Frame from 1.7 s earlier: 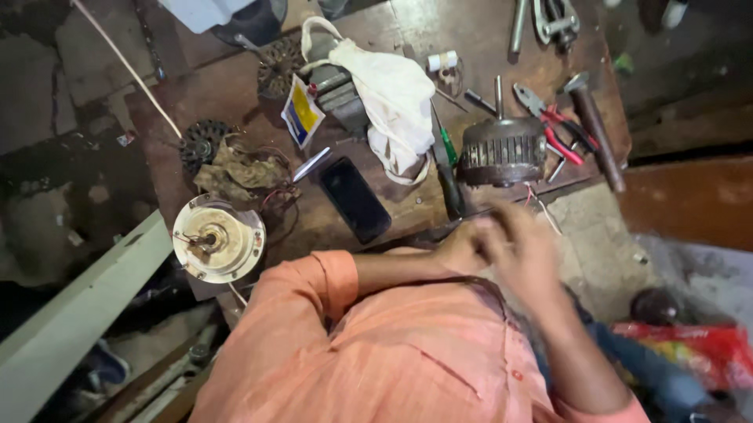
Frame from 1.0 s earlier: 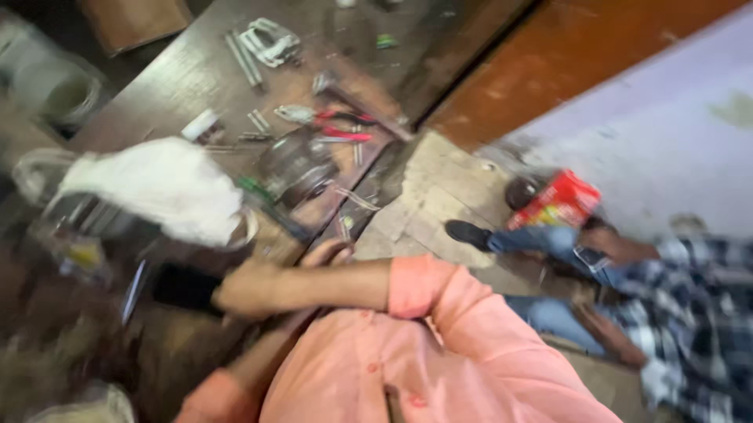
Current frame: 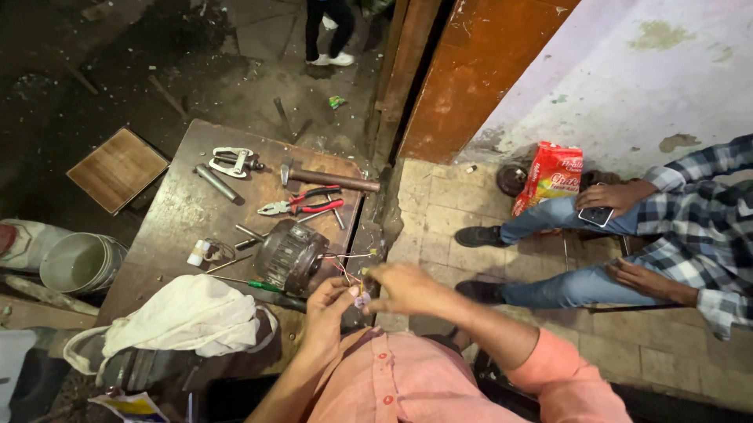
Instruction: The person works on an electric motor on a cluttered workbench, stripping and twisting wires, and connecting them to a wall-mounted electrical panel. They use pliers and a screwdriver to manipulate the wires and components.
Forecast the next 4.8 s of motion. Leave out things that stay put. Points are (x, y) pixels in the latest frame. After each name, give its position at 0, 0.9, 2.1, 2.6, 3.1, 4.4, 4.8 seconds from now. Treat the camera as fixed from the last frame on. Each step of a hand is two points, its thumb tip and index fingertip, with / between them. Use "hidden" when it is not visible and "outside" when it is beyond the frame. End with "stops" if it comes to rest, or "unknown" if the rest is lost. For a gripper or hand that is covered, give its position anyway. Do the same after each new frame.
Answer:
white cylindrical capacitor with yellow leads: (360, 297) (364, 298) (360, 284) (353, 288) (363, 281) (344, 282) (339, 283)
left hand: (355, 292)/(355, 285) (354, 285)/(352, 280) (347, 276)/(344, 272) (343, 280)/(339, 276) (357, 279)/(356, 273) (327, 277)/(330, 271) (322, 273)/(318, 267)
right hand: (365, 310)/(373, 284) (622, 272)/(591, 140) (600, 210)/(618, 186) (558, 203)/(541, 195) outside (361, 266)/(361, 258) (360, 267)/(361, 252)

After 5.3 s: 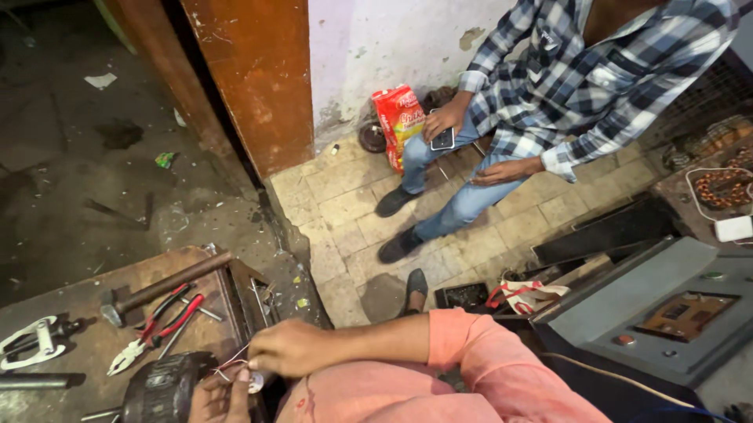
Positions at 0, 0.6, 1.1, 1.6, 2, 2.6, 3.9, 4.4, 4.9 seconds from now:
white cylindrical capacitor with yellow leads: (254, 381) (252, 379) (245, 377) (239, 375) (235, 374) (240, 372) (236, 367) (244, 364) (237, 376)
left hand: (244, 375)/(235, 371) (246, 371)/(240, 367) (233, 374)/(182, 371) (234, 367)/(222, 360) (224, 369)/(216, 363) (232, 370)/(225, 364) (230, 369)/(222, 366) (236, 370)/(228, 365) (238, 378)/(224, 375)
right hand: (256, 367)/(254, 358) (243, 363)/(254, 364) (242, 365)/(242, 356) (235, 362)/(237, 353) (233, 366)/(232, 341) (237, 367)/(229, 330) (371, 368)/(334, 229) (305, 354)/(295, 303) (244, 373)/(238, 364)

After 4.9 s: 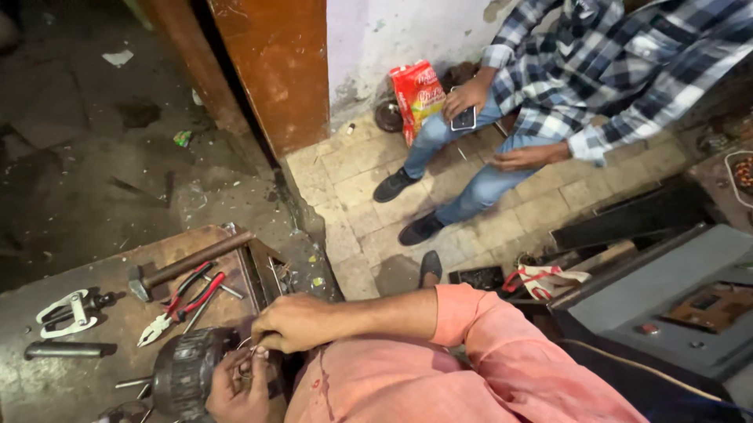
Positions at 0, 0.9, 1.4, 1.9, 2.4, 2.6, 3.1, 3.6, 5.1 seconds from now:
left hand: (261, 352)/(248, 349) (249, 348)/(250, 334) (250, 347)/(251, 347) (249, 351)/(242, 340) (253, 344)/(248, 331) (250, 346)/(247, 328) (257, 339)/(251, 325) stops
right hand: (267, 349)/(261, 340) (257, 338)/(256, 330) (254, 357)/(238, 349) (258, 349)/(254, 342) (257, 336)/(256, 331) (258, 341)/(254, 322) (264, 339)/(264, 326) stops

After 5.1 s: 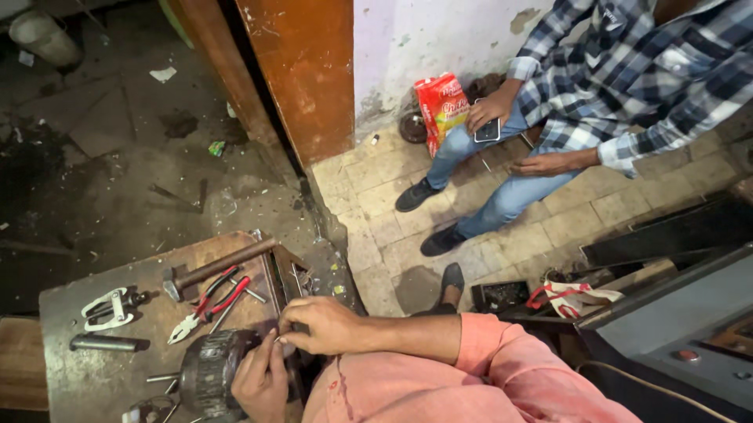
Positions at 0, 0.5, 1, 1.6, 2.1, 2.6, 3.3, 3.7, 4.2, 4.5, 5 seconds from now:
white cylindrical capacitor with yellow leads: (286, 348) (287, 347) (287, 348) (286, 344) (284, 344) (284, 348) (282, 344) (282, 344) (272, 344) (276, 328) (277, 336)
left hand: (275, 341)/(272, 329) (277, 341)/(272, 330) (273, 343)/(268, 331) (274, 341)/(269, 329) (271, 339)/(268, 327) (271, 339)/(266, 328) (266, 340)/(262, 328) stops
right hand: (285, 341)/(287, 329) (287, 340)/(286, 329) (297, 313)/(297, 292) (466, 186)/(451, 89) (439, 220)/(437, 61) (431, 230)/(431, 71) (410, 230)/(411, 72) (386, 222)/(421, 27) (376, 229)/(402, 40) (374, 226)/(395, 41) (376, 266)/(354, 142)

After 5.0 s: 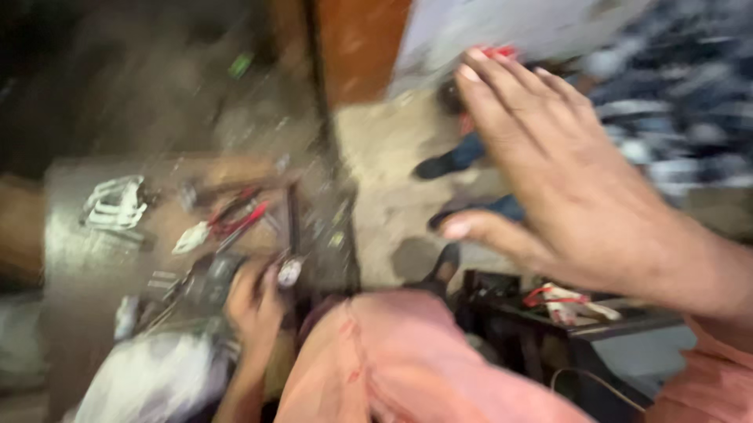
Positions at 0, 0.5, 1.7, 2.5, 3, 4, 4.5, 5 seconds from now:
white cylindrical capacitor with yellow leads: (288, 273) (249, 297) (256, 311) (265, 302) (274, 306) (283, 318) (300, 320) (297, 329)
left hand: (272, 270)/(271, 260) (262, 273)/(262, 267) (281, 284)/(281, 275) (276, 285)/(276, 275) (256, 315)/(259, 307) (296, 315)/(280, 300) (318, 312)/(318, 299) (306, 318)/(314, 312)
right hand: (455, 233)/(478, 84) (278, 288)/(274, 264) (294, 282)/(284, 272) (320, 266)/(316, 252) (323, 271)/(324, 267) (311, 295)/(308, 286) (307, 298)/(304, 298) (320, 284)/(311, 285)

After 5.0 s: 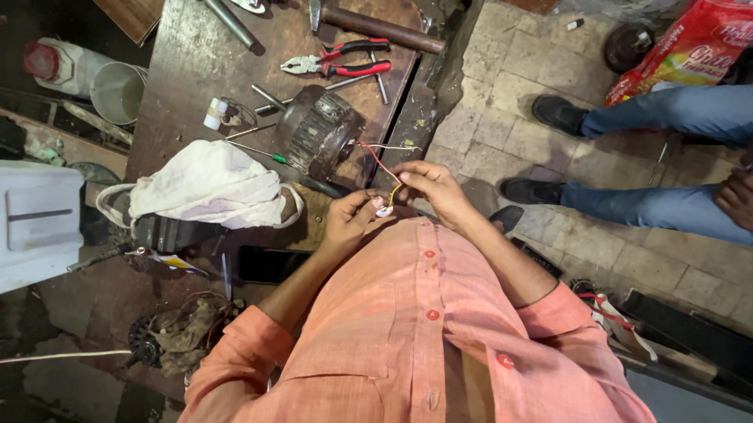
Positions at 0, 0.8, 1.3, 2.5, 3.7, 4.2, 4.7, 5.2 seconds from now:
white cylindrical capacitor with yellow leads: (384, 209) (365, 162) (371, 150) (373, 150) (345, 101) stops
dark electric motor with lead wires: (319, 130) (319, 130) (319, 130) (319, 132) (292, 124) (288, 118) stops
left hand: (378, 203)/(387, 201) (357, 205)/(361, 189) (336, 211)/(318, 184) (312, 152)/(252, 113) (313, 153)/(225, 106) (376, 180)/(340, 175) (380, 227)/(364, 231) (427, 304)/(422, 314)
right hand: (405, 178)/(394, 174) (389, 193)/(375, 157) (408, 170)/(405, 144) (405, 161)/(400, 151) (401, 116)/(397, 108) (478, 161)/(475, 164) (474, 170)/(464, 170) (449, 168)/(443, 169)

